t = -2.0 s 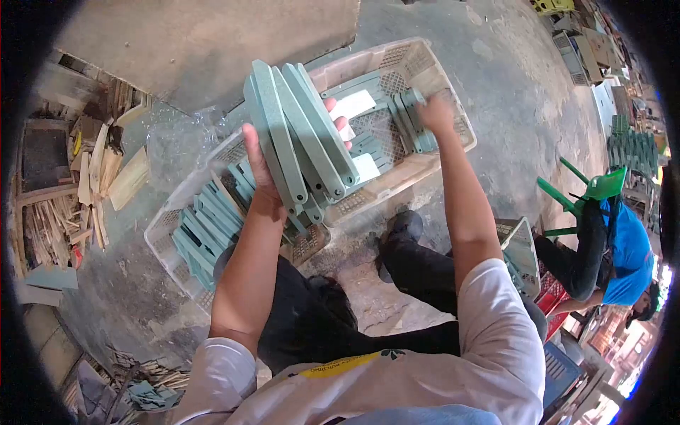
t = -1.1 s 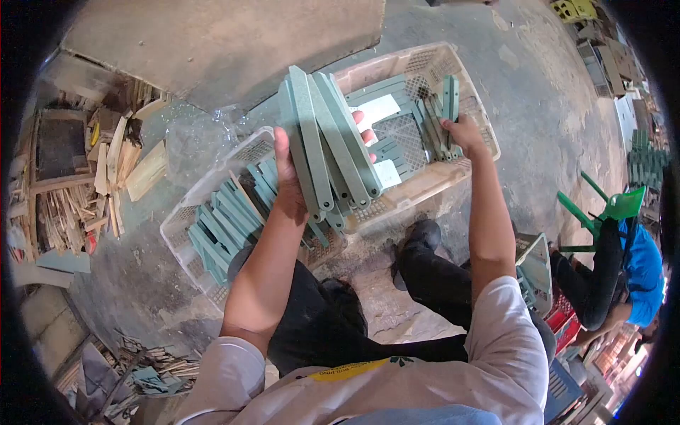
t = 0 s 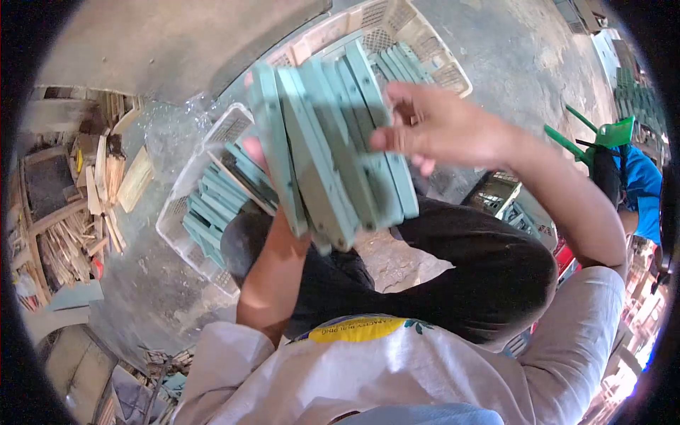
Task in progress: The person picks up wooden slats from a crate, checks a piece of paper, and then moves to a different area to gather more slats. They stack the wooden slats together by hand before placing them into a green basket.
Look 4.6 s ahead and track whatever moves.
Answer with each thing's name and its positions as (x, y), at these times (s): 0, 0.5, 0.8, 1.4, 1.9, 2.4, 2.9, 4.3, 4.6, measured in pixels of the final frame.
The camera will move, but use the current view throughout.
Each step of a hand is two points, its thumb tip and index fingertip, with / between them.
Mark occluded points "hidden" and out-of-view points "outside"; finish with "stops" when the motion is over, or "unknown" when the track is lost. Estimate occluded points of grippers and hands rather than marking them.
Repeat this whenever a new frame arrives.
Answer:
bundle of green wooden slats with holes: (331, 149) (339, 174) (329, 167) (331, 156) (379, 120) (459, 147) (436, 133) (450, 128) (450, 128)
smaller bunch of green slats with holes: (402, 66) (402, 66) (402, 66) (402, 66) (402, 66) (402, 66) (402, 66) (396, 67) (417, 68)
left hand: (243, 148)/(307, 102) (252, 187)/(302, 143) (243, 188)/(290, 144) (245, 176)/(294, 133) (295, 124)/(353, 102) (463, 143)/(449, 135) (432, 145)/(405, 128) (417, 169)/(405, 153) (414, 122)/(417, 117)
right hand: (374, 141)/(381, 130) (416, 74)/(419, 74) (412, 80)/(419, 74) (421, 78)/(425, 76) (452, 98)/(441, 103) (457, 158)/(451, 152) (440, 154)/(442, 153) (393, 91)/(420, 69) (415, 84)/(420, 86)

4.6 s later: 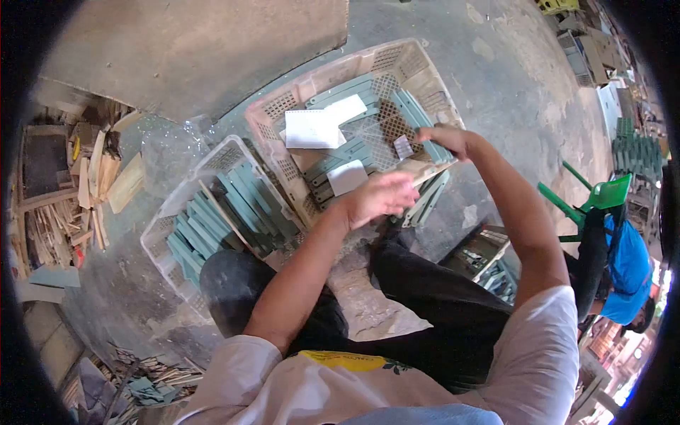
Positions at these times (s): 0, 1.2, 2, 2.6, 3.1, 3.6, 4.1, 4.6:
smaller bunch of green slats with holes: (421, 125) (415, 183) (401, 177) (418, 190) (434, 187) stops
left hand: (409, 188)/(413, 179) (407, 195)/(416, 181) (400, 190)/(411, 173) (420, 200)/(423, 186) (434, 202)/(428, 185) (434, 202)/(435, 189) (421, 195)/(428, 183) (432, 192)/(428, 181)
right hand: (417, 142)/(421, 142) (435, 209)/(434, 200) (426, 202)/(424, 200) (430, 194)/(425, 190) (449, 189)/(446, 183) (447, 192)/(448, 187) (453, 193)/(452, 185) (445, 194)/(450, 180)

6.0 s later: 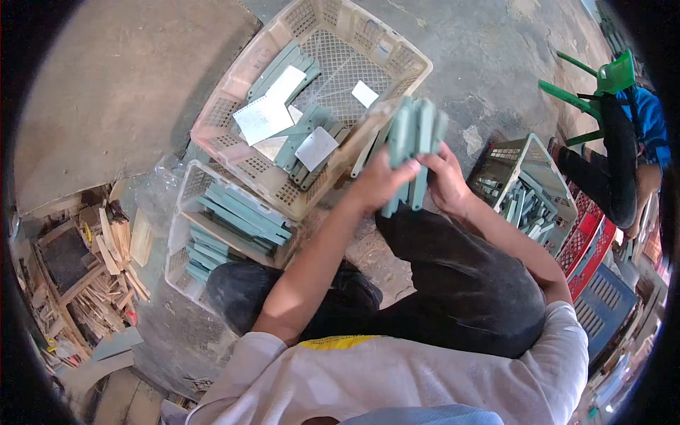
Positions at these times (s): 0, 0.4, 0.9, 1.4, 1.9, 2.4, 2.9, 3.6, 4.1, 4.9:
bundle of green wooden slats with holes: (372, 151) (372, 151) (402, 132) (405, 134) (406, 132) (432, 136) (653, 279) hidden hidden hidden
left hand: (415, 164)/(411, 148) (414, 156)/(390, 142) (398, 147)/(364, 127) (399, 142)/(374, 128) (401, 133)/(390, 129) (440, 143)/(415, 118) unknown
right hand: (421, 153)/(416, 143) (415, 149)/(411, 141) (417, 135)/(417, 146) (405, 132)/(402, 140) (412, 127)/(398, 133) (451, 135)/(425, 140) unknown

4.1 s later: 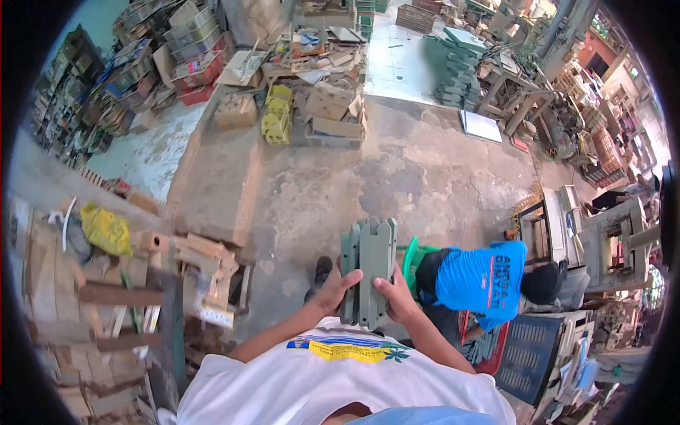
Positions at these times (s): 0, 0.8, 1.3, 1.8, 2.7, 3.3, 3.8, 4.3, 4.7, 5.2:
bundle of green wooden slats with holes: (368, 271) (429, 46) (429, 13) outside outside outside outside outside outside outside
left hand: (360, 275)/(363, 257) (424, 45)/(422, 60) (426, 13)/(425, 23) outside/(409, 3) outside outside outside outside outside outside/(382, 4)
right hand: (375, 283)/(378, 262) (430, 53)/(434, 64) (430, 18)/(434, 27) outside/(416, 2) outside outside outside outside outside outside/(381, 2)

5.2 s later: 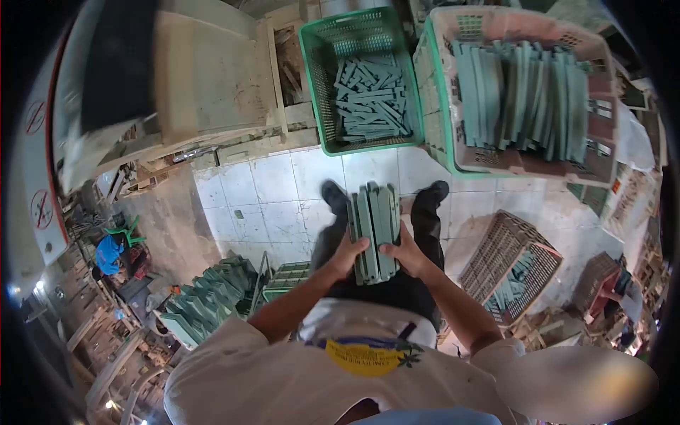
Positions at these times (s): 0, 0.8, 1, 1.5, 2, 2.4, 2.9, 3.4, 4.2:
bundle of green wooden slats with holes: (374, 232) (371, 179) stops
stack of square-ended green slats: hidden hidden hidden hidden hidden (370, 102) (322, 132) (321, 135) (308, 141)
left hand: (366, 239)/(365, 221) (370, 182)/(369, 178) (378, 183)/(367, 178) (373, 189)/(357, 191) (355, 186)/(355, 185) (344, 153)/(341, 147) (316, 123)/(321, 116) (314, 125)/(318, 121) (296, 131)/(301, 127)
right hand: (381, 247)/(385, 218) (376, 183)/(377, 174) (379, 185)/(383, 170) (384, 182)/(395, 161) (363, 176)/(365, 170) (375, 100)/(372, 89) (361, 106)/(367, 100) (386, 117)/(390, 106) (366, 102)/(367, 92)

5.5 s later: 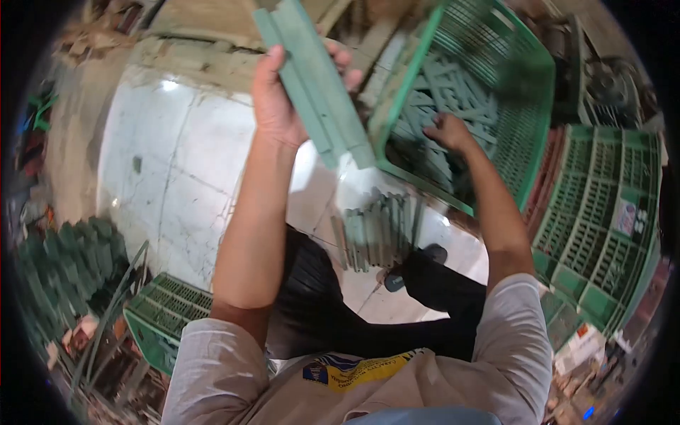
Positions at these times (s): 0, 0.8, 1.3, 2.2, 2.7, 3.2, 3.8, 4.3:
stack of square-ended green slats: (313, 85) (319, 79) (318, 86) (333, 88) (312, 85) (321, 83) (346, 96) (327, 101)
single green wooden slat: hidden (334, 43) (363, 48) hidden hidden hidden hidden hidden
left hand: (275, 44)/(323, 32) (282, 51)/(339, 38) (283, 51)/(337, 44) (304, 54)/(351, 43) (279, 52)/(324, 43) (290, 52)/(335, 44) (306, 62)/(356, 50) (284, 69)/(323, 53)
right hand: (427, 126)/(436, 121) (342, 102)/(356, 77) (394, 66)/(375, 64) (432, 84)/(422, 95) (440, 155)/(439, 143) (424, 148)/(421, 137) (379, 60)/(368, 62) (331, 82)/(352, 57)

